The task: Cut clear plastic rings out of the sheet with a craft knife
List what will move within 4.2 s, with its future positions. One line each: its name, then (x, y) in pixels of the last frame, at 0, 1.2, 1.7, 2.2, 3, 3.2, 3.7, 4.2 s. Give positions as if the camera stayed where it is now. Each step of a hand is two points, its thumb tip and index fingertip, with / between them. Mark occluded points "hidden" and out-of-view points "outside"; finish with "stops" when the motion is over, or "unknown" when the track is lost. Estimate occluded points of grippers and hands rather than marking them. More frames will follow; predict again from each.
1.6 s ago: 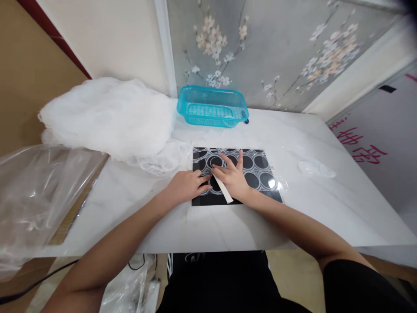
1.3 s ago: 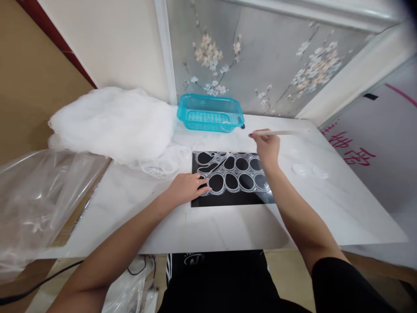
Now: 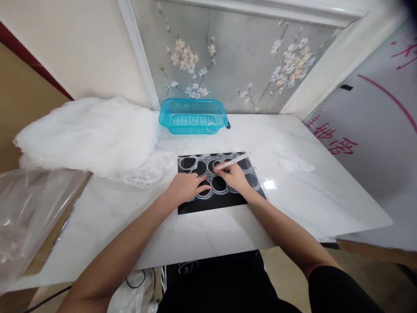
white craft knife: (232, 162) (257, 148) (251, 155) (237, 175) (242, 169) (239, 169) (241, 170) (243, 168)
clear plastic sheet of rings: (217, 176) (220, 172) (220, 172) (219, 174) (218, 171) (219, 169) (217, 169) (219, 165)
bunch of clear plastic rings: hidden (238, 159) (232, 164) (227, 169) hidden hidden hidden hidden
left hand: (209, 187)/(204, 176) (210, 177)/(206, 177) (212, 169)/(212, 172) (211, 168)/(209, 170) (212, 164)/(217, 167) (215, 162)/(216, 160) (213, 148)/(206, 160) (207, 132)/(212, 144)
right hand: (216, 170)/(214, 170) (245, 150)/(240, 152) (235, 164)/(233, 167) (222, 178)/(220, 179) (226, 171)/(223, 171) (225, 171)/(221, 171) (225, 170)/(222, 169) (227, 168)/(225, 172)

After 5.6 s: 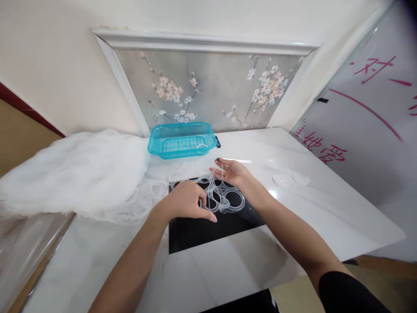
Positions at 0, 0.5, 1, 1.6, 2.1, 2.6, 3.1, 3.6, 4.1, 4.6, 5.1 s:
white craft knife: (235, 161) (240, 169) (244, 182) (254, 179) (252, 203) (243, 196) (236, 191) (241, 210) (256, 182) (291, 185) (277, 187)
clear plastic sheet of rings: (213, 193) (212, 195) (211, 196) (215, 195) (211, 195) (215, 208) (208, 204) (209, 203) stops
bunch of clear plastic rings: (219, 175) (222, 185) (225, 201) (245, 199) hidden hidden hidden hidden hidden (276, 197) hidden
left hand: (217, 221)/(203, 210) (212, 188)/(207, 199) (213, 184)/(206, 198) (221, 219)/(212, 212) (191, 226)/(185, 219) (198, 237)/(193, 229) (221, 230)/(215, 210) (221, 232)/(217, 210) (224, 231)/(219, 213) (233, 224)/(223, 209) (238, 220)/(230, 206)
right hand: (219, 160)/(219, 159) (227, 175)/(224, 176) (239, 198)/(233, 201) (252, 180)/(244, 186) (248, 215)/(245, 218) unknown

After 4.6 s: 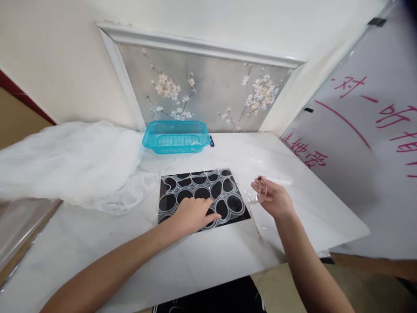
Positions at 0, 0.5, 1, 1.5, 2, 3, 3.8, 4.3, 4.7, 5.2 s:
white craft knife: (274, 181) (262, 183) (245, 184) (245, 186) (245, 185) (270, 179) (252, 175) (259, 154) (208, 185) (188, 194)
bunch of clear plastic rings: (261, 192) hidden hidden hidden hidden (265, 188) (235, 186) hidden hidden hidden
left hand: (220, 216)/(212, 203) (225, 212)/(219, 201) (221, 211)/(220, 200) (221, 211)/(220, 201) (220, 211)/(220, 201) (217, 208)/(215, 199) (176, 203)/(170, 190) (172, 188)/(166, 189) (172, 232)/(168, 216) (173, 236)/(169, 218)
right hand: (260, 178)/(257, 180) (240, 184)/(237, 185) (228, 189)/(227, 190) (227, 190)/(226, 190) (227, 190)/(225, 190) (270, 176)/(272, 175) (234, 177)/(230, 175) (234, 160)/(234, 161) (188, 198)/(186, 197) (171, 211)/(170, 210)

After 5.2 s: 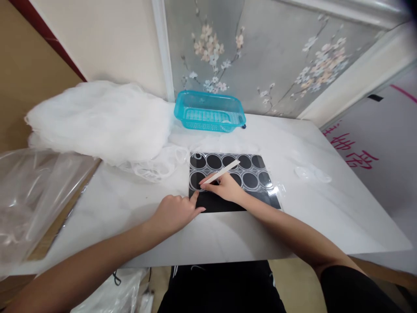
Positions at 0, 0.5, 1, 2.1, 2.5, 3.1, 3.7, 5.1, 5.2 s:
white craft knife: (221, 172) (222, 194) (255, 156) (240, 185) (255, 142) (276, 174) (254, 178) (298, 139) (337, 130)
left hand: (202, 209)/(195, 192) (204, 209)/(197, 193) (208, 205)/(199, 194) (217, 211)/(213, 192) (218, 213)/(212, 191) (230, 207)/(226, 192) (235, 209)/(230, 191) (237, 210)/(232, 190) (239, 211)/(232, 193)
right hand: (203, 186)/(200, 185) (204, 193)/(197, 194) (234, 152)/(230, 153) (221, 191)/(216, 190) (243, 145)/(236, 144) (276, 166)/(263, 167) (237, 185)/(233, 184) (275, 145)/(267, 141) (298, 131)/(289, 131)

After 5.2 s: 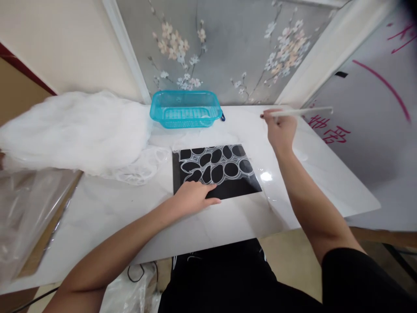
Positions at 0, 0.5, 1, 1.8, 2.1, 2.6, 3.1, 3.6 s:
white craft knife: (296, 111) (257, 168) (254, 168) (326, 111) (269, 163) (268, 164) (254, 184) (278, 134)
left hand: (220, 200)/(215, 184) (236, 201)/(231, 180) (236, 200)/(229, 177) (239, 193)/(231, 179) (247, 192)/(242, 174) (247, 191)/(241, 172) (244, 189)/(242, 173) (239, 192)/(236, 173)
right hand: (264, 117)/(259, 118) (236, 174)/(233, 173) (235, 174)/(231, 174) (289, 111)/(283, 110) (248, 168)/(245, 168) (248, 169)/(244, 168) (248, 181)/(240, 173) (263, 135)/(259, 139)

